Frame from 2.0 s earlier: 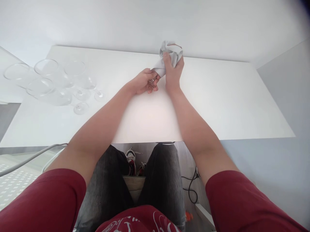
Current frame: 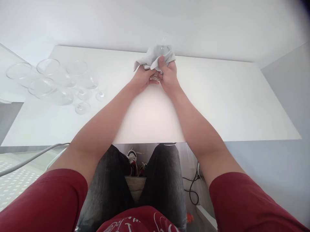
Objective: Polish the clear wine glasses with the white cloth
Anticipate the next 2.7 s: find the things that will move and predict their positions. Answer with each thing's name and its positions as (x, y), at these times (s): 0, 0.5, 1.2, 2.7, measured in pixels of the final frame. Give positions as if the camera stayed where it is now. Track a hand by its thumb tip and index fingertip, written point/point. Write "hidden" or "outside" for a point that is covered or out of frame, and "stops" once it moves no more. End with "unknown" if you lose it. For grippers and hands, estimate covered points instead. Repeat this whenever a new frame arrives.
clear wine glass: (161, 59) (150, 58) (146, 55) (150, 63)
white cloth: (155, 58) (150, 68) (148, 70) (156, 65)
left hand: (159, 67)/(158, 67) (140, 46)/(152, 45) (134, 38)/(147, 43) (147, 46)/(155, 52)
right hand: (160, 52)/(158, 56) (154, 59)/(146, 66) (157, 57)/(150, 62) (158, 53)/(153, 57)

